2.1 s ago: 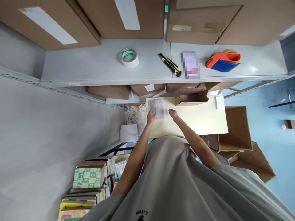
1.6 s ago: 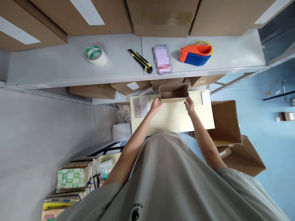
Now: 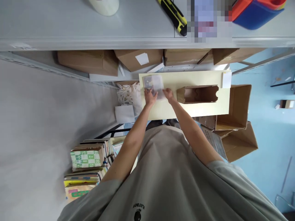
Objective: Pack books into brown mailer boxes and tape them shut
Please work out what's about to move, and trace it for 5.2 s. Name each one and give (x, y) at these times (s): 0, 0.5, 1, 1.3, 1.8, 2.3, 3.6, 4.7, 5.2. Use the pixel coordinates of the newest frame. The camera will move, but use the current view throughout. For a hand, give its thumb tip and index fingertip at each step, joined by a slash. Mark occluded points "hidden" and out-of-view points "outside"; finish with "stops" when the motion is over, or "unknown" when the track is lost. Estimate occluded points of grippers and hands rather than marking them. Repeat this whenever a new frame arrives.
book in translucent white wrap: (154, 87) (153, 87) (148, 82) (148, 77) (224, 91) (219, 91) (214, 96) stops
small brown mailer box: (199, 95) (199, 95) (199, 95) (199, 95) (199, 95) (199, 95) (200, 93) (196, 93) (189, 98)

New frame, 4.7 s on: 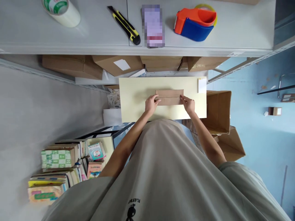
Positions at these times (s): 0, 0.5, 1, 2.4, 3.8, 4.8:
small brown mailer box: (169, 97) (163, 102) (164, 100) (167, 99) (167, 99) (162, 100)
orange and blue tape dispenser: (195, 23) (195, 23) (195, 23) (192, 21) (159, 107) (167, 102)
left hand: (159, 100)/(159, 96) (153, 104)/(152, 101) (151, 100)/(153, 99) (179, 51)/(189, 41) (145, 106)/(142, 95) (146, 98)/(146, 101)
right hand: (181, 98)/(180, 96) (176, 103)/(175, 102) (176, 99)/(177, 100) (187, 24)/(191, 16) (155, 117)/(161, 109) (160, 107)/(176, 107)

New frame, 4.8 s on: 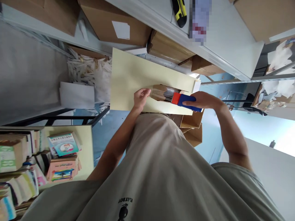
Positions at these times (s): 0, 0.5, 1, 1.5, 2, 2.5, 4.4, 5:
small brown mailer box: (166, 94) (166, 94) (166, 94) (169, 93) (170, 93) (169, 96) (169, 95) (170, 85)
orange and blue tape dispenser: (186, 101) (181, 98) (180, 97) (177, 100) (172, 98) (178, 99) (185, 96) (180, 100)
left hand: (154, 89)/(152, 92) (156, 88)/(154, 92) (156, 91)/(153, 88) (166, 103)/(165, 83) (162, 97)/(162, 95) (163, 98)/(162, 90) (165, 95)/(158, 94) (158, 92)/(155, 91)
right hand: (178, 104)/(190, 107) (174, 99)/(186, 102) (174, 98)/(185, 100) (173, 100)/(181, 100) (171, 97)/(177, 96) (178, 98)/(183, 97) (193, 93)/(184, 99) unknown

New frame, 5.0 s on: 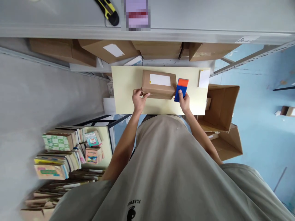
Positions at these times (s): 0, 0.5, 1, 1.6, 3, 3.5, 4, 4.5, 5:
small brown mailer box: (159, 84) (153, 88) (153, 88) (153, 88) (153, 88) (154, 87) (155, 90) (155, 89) (157, 90)
orange and blue tape dispenser: (180, 97) (177, 102) (166, 110) (167, 113) (190, 96) (190, 98) (182, 106) (182, 108) (179, 93)
left hand: (149, 94)/(146, 93) (145, 102)/(145, 96) (150, 113)/(152, 106) (154, 113)/(152, 114) (159, 95)/(157, 97) (162, 94)/(161, 97) (159, 98)/(156, 100) (159, 96)/(153, 97) (159, 99)/(149, 90)

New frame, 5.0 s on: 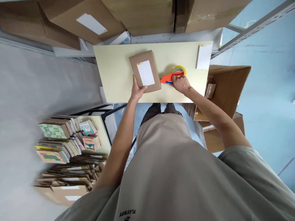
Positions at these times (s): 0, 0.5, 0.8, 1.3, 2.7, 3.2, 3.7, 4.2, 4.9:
small brown mailer box: (145, 72) (136, 76) (136, 77) (136, 78) (133, 78) (130, 81) (132, 78) (139, 78) (145, 79)
orange and blue tape dispenser: (173, 77) (153, 92) (165, 95) (166, 84) hidden outside outside stops
left hand: (149, 85)/(138, 74) (158, 70)/(147, 63) (157, 74)/(149, 67) (157, 83)/(148, 65) (161, 85)/(159, 67) outside (147, 59)/(145, 45) (142, 53)/(139, 63) (136, 77)/(132, 85)
right hand: (170, 82)/(174, 76) (149, 97)/(150, 96) (163, 101)/(165, 96) (163, 89)/(166, 84) unknown

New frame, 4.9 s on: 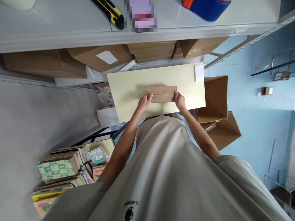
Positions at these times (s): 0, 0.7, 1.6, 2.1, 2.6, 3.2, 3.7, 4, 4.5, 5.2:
small brown mailer box: (162, 94) (165, 89) stops
white label sheet: (199, 73) (199, 73) (197, 73) (200, 71) (204, 82) (204, 82) (209, 82) (201, 81) (186, 87) (140, 102)
left hand: (153, 93)/(150, 101) (158, 100)/(152, 96) (174, 89)/(174, 83) (183, 86)/(184, 81) (192, 88)/(192, 79) (194, 87)/(193, 79) (202, 81)/(197, 88) (189, 85)/(186, 88) (174, 93)/(173, 94) (133, 105)/(133, 106)
right hand: (175, 90)/(172, 96) (176, 97)/(176, 92) (191, 74)/(191, 66) (197, 66)/(193, 66) (204, 89)/(200, 92) (204, 93)/(201, 95) (210, 75)/(207, 77) (199, 72)/(198, 73) (185, 77)/(187, 78) (143, 89)/(152, 88)

